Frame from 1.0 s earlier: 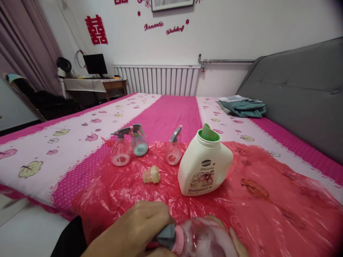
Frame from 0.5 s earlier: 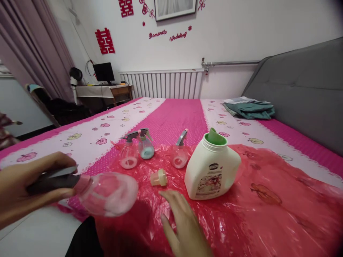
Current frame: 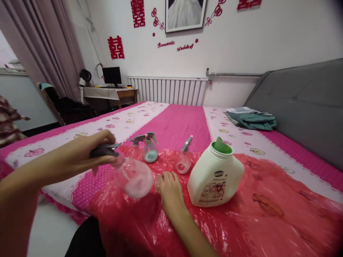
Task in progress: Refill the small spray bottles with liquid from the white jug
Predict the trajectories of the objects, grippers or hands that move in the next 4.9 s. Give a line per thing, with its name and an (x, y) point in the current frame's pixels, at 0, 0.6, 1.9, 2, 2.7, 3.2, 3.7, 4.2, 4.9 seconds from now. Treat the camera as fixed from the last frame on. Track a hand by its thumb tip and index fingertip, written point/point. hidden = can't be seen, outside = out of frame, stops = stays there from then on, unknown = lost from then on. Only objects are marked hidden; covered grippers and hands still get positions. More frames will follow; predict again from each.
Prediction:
pink spray bottle: (129, 173) (161, 163) (159, 159) stops
translucent green jug cap: (159, 184) (280, 177) (225, 139) (225, 142) (224, 144) (223, 144) (229, 148) (221, 144) (228, 149)
left hand: (118, 156)/(109, 149) (162, 152)/(161, 150) (225, 195)/(203, 154) (223, 187)/(203, 153) (224, 185)/(206, 156) (222, 183)/(205, 156) (222, 189)/(204, 160) (217, 185)/(202, 161) (206, 189)/(203, 163)
right hand: (159, 184)/(160, 181) (274, 173)/(282, 152) (222, 140)/(220, 130) (221, 142)/(219, 132) (211, 150)/(225, 135) (223, 153)/(231, 126) (213, 160)/(213, 147) (206, 142)/(210, 144) (219, 165)/(220, 155)

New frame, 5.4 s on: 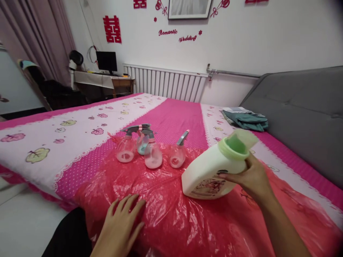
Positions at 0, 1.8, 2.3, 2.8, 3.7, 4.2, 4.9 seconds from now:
white detergent jug: (214, 173) (262, 174) (261, 174) stops
translucent green jug cap: (239, 143) (283, 139) (278, 139) stops
teal spray bottle: (142, 143) (142, 143) (142, 143) (142, 143) (145, 141) (152, 126) (145, 117)
left hand: (136, 219)/(144, 202) (128, 219)/(139, 208) (123, 208)/(129, 199) (142, 120)/(146, 120) (158, 126)/(158, 121) (153, 107)/(157, 110) (136, 94)/(138, 96)
right hand: (216, 172)/(227, 153) (268, 168)/(273, 156) (274, 170)/(283, 151) (235, 152)/(240, 136) (154, 174)/(149, 158) (155, 173)/(152, 155) (150, 153)/(157, 148)

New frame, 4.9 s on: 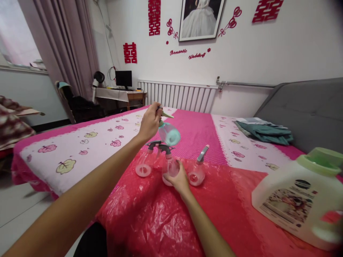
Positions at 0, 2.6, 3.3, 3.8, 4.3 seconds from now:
pink spray bottle: (170, 168) (181, 175) stops
teal spray bottle: (169, 131) (152, 230) (227, 221) (224, 217) (226, 214)
left hand: (161, 110)/(163, 112) (150, 206)/(166, 194) (260, 225)/(236, 205) (244, 202)/(228, 194) (246, 208)/(228, 197)
right hand: (168, 166)/(175, 161) (188, 207)/(182, 200) (223, 227)/(220, 204) (216, 227)/(220, 199) (220, 222)/(222, 199)

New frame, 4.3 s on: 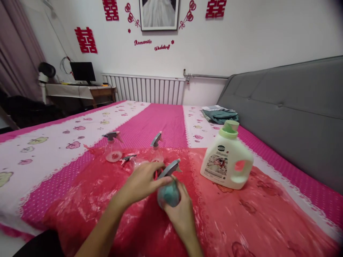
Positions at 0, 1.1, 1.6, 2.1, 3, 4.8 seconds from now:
teal spray bottle: (169, 188) (176, 197) (176, 179) (171, 186) (172, 181) (178, 179)
left hand: (173, 178)/(168, 174) (186, 178)/(192, 178) (179, 177)/(181, 173) (171, 185)/(171, 178) (176, 181)/(174, 173) (171, 181)/(170, 170)
right hand: (162, 196)/(170, 178) (171, 203)/(177, 175) (178, 179)/(176, 172) (170, 187)/(172, 181) (172, 186)/(175, 178) (172, 186)/(176, 173)

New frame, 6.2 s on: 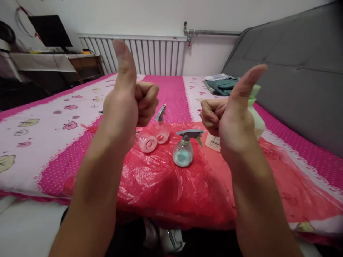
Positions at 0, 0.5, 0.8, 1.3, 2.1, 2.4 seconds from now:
left hand: (111, 41)/(134, 104) (127, 44)/(138, 99) (173, 131)/(174, 140) (187, 138)/(188, 139) (184, 143)/(183, 143) (183, 142)/(177, 142)
right hand: (263, 56)/(221, 118) (270, 65)/(227, 119) (228, 145)/(218, 156) (180, 155)/(190, 140) (177, 149)/(184, 142) (177, 150)/(182, 144)

